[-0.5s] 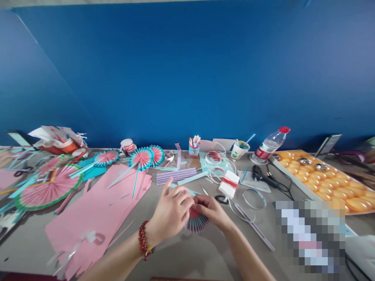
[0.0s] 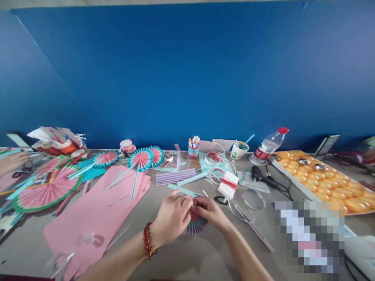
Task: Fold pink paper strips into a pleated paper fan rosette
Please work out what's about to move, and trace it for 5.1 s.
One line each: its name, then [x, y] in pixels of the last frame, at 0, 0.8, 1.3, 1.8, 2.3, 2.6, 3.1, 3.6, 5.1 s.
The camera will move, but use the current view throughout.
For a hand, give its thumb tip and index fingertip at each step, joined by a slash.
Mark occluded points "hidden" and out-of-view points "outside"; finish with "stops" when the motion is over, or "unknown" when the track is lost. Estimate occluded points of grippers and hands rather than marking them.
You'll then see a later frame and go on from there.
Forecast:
pink pleated paper bundle: [196, 220] [178, 194] [175, 191] [176, 196] [169, 186] [170, 208] [189, 209] [179, 198] [187, 190]
white card wound with red thread: [229, 184] [229, 184] [227, 188] [215, 205] [197, 231] stops
left hand: [186, 209]/[192, 208] [179, 189]/[179, 191] [180, 190]/[183, 190] unknown
right hand: [191, 207]/[194, 214] [202, 195]/[196, 198] [203, 214]/[186, 206] [201, 204]/[181, 198] [190, 195]/[167, 195] [169, 200]/[161, 212] [176, 192]/[165, 204] [193, 181]/[189, 181] [182, 209]/[181, 211]

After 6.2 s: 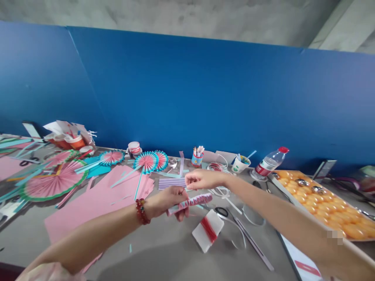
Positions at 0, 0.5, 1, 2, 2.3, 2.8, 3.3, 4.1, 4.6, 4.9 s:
pink pleated paper bundle: [189, 204] [182, 186] [179, 187] [192, 203] [195, 201] [196, 201] [193, 198] [186, 197] stops
left hand: [189, 201]/[188, 205] [186, 189]/[185, 191] [182, 190]/[182, 190] [193, 197]/[187, 200] [194, 197]/[188, 200] [193, 198]/[190, 203] [190, 197]/[187, 202] [189, 197]/[188, 203] [189, 199]/[188, 203] [189, 201]/[189, 206]
right hand: [190, 189]/[190, 190] [192, 188]/[185, 202] [200, 204]/[194, 205] [192, 204]/[191, 202] [195, 203]/[194, 204] [194, 202]/[195, 205] [193, 207]/[192, 206] [203, 208]/[213, 223] [205, 211]/[215, 224] [205, 211]/[214, 225]

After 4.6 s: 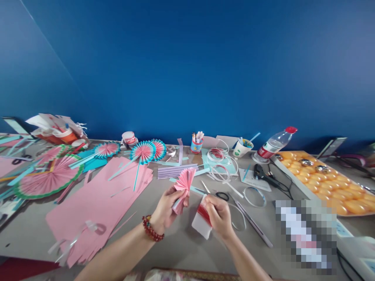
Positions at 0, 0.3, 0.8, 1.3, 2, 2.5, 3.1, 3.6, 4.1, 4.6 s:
pink pleated paper bundle: [184, 188] [184, 190] [194, 222] [196, 214] [177, 186] [179, 187] [178, 186] [193, 227] [190, 213] [183, 192]
white card wound with red thread: [203, 220] [203, 220] [203, 220] [203, 220] [215, 209] [214, 209] [210, 228] [210, 233] [210, 233] [211, 205]
left hand: [188, 189]/[186, 193] [188, 191]/[188, 196] [193, 214]/[189, 215] [181, 202]/[181, 206] [178, 186]/[175, 187] [181, 186]/[179, 188] [181, 189]/[179, 192] [189, 219]/[190, 220] [185, 206]/[187, 208] [186, 191]/[182, 190]
right hand: [205, 199]/[215, 212] [205, 200]/[215, 212] [195, 203]/[203, 212] [191, 197]/[199, 205] [191, 215]/[189, 224] [190, 220]/[186, 226] [196, 204]/[197, 217] [194, 196]/[198, 204] [192, 200]/[192, 209] [198, 216]/[197, 225]

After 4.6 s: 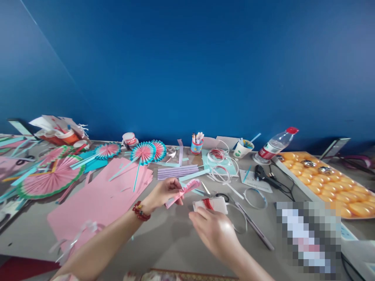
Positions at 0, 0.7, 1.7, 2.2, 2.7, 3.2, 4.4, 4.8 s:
pink pleated paper bundle: [182, 193] [179, 202] [186, 230] [184, 228] [184, 227] [180, 226] [176, 217] [177, 218]
white card wound with red thread: [210, 206] [201, 217] [210, 204] stops
left hand: [186, 191]/[181, 190] [182, 201]/[183, 203] [185, 215]/[185, 220] [181, 212]/[182, 217] [178, 210]/[180, 215] [180, 209]/[179, 214] [173, 210]/[174, 218] [176, 212]/[177, 216]
right hand: [197, 217]/[196, 225] [200, 203]/[199, 210] [196, 210]/[197, 218] [186, 210]/[187, 217] [186, 210]/[187, 217] [185, 215]/[185, 223] [182, 209]/[183, 219] [185, 208]/[185, 214]

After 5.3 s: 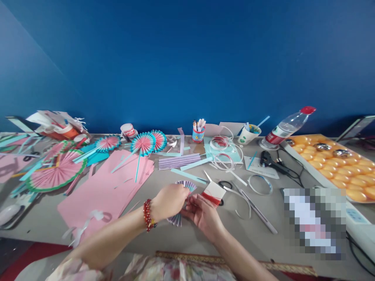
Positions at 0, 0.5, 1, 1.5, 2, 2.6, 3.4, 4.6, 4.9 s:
pink pleated paper bundle: [182, 205] [182, 192] [181, 180] [177, 191] [175, 197] [176, 197] [176, 198] [175, 202] [176, 204]
white card wound with red thread: [213, 196] [213, 196] [213, 196] [213, 196] [216, 192] [213, 188] [210, 185] stops
left hand: [184, 198]/[184, 201] [180, 193]/[181, 195] [181, 184]/[182, 187] [179, 185]/[179, 191] [175, 190]/[177, 196] [177, 192]/[180, 195] [179, 190]/[178, 198] [181, 192]/[181, 197] [181, 192]/[181, 199]
right hand: [193, 197]/[194, 199] [186, 190]/[185, 193] [182, 187]/[185, 184] [180, 188]/[181, 188] [181, 188]/[180, 184] [184, 177]/[177, 178] [186, 192]/[184, 193] [185, 195]/[184, 198] [184, 196]/[184, 200]

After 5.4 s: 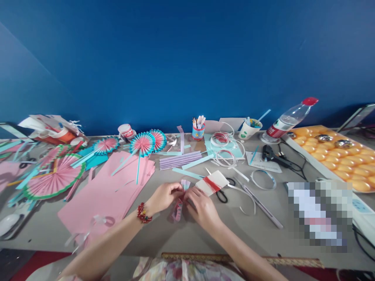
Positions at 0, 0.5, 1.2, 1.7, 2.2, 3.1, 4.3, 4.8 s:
pink pleated paper bundle: [180, 202] [180, 203] [181, 203] [178, 201] [179, 202] [178, 202] [175, 196] [176, 197]
left hand: [183, 192]/[184, 197] [181, 191]/[183, 195] [179, 195]/[182, 196] [176, 195]/[180, 194] [176, 195]/[180, 195] [174, 194]/[180, 194] [166, 187]/[168, 184] [166, 187]/[168, 185]
right hand: [189, 202]/[185, 203] [188, 201]/[183, 203] [191, 200]/[184, 199] [189, 200]/[180, 193] [186, 197]/[178, 192] [186, 199]/[177, 192] [184, 199]/[179, 201] [184, 200]/[181, 203]

